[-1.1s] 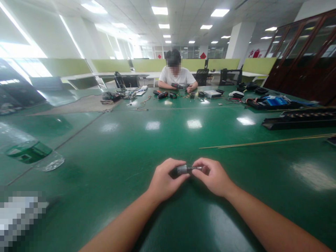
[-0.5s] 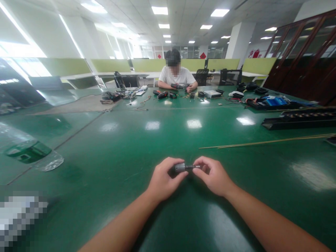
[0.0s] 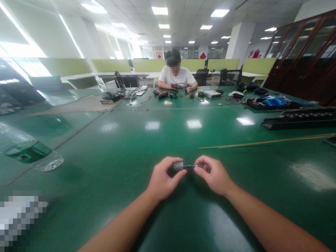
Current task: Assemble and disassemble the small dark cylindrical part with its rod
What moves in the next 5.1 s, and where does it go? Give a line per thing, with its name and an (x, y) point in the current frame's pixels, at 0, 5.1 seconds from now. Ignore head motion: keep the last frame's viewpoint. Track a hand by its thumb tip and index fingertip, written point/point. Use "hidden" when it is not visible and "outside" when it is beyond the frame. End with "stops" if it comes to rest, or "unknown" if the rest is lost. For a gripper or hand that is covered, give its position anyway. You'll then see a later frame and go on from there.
small dark cylindrical part with rod: (178, 167) (125, 174)
left hand: (184, 170)/(183, 162) (135, 178)/(125, 157)
right hand: (196, 168)/(195, 168) (185, 172)/(179, 170)

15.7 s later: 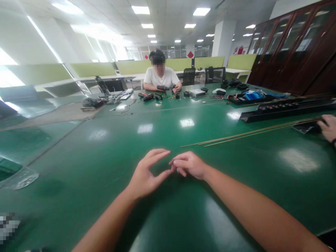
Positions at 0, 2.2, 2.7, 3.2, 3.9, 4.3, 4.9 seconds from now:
small dark cylindrical part with rod: hidden outside hidden hidden (162, 162) (164, 166) (165, 166)
right hand: (172, 164)/(170, 166) (169, 176)/(165, 174) (169, 178)/(165, 175) (169, 178)/(165, 175) (176, 168)/(172, 157) (177, 170)/(172, 162) (174, 168)/(171, 165)

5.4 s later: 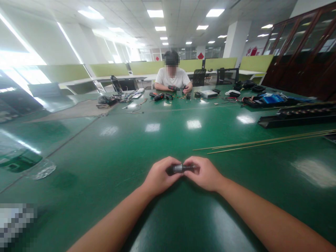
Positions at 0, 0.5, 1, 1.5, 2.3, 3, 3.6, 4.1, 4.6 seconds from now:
small dark cylindrical part with rod: (177, 169) (177, 169) (177, 168) (175, 167) (173, 165) (170, 160) (106, 168) (79, 200) outside
left hand: (181, 173)/(180, 167) (181, 173)/(180, 167) (180, 172)/(179, 166) (180, 171)/(179, 165) (177, 169)/(177, 162) (174, 164)/(172, 157) (121, 167)/(113, 163) unknown
right hand: (186, 173)/(184, 167) (186, 173)/(185, 169) (187, 172)/(185, 168) (187, 170)/(187, 167) (188, 168)/(188, 166) (192, 156)/(192, 160) (199, 146)/(201, 158) (197, 147)/(197, 160) (189, 182)/(184, 178)

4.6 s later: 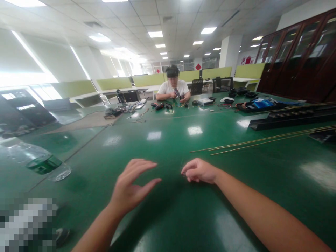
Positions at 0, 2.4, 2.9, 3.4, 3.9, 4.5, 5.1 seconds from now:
small dark cylindrical part with rod: (61, 237) hidden (171, 163) (171, 165) (172, 167) (173, 168) (174, 169)
right hand: (184, 176)/(181, 175) (184, 187)/(176, 178) (188, 167)/(188, 158) (185, 172)/(181, 162) (185, 173)/(180, 164) (183, 171)/(180, 169) (184, 174)/(182, 172)

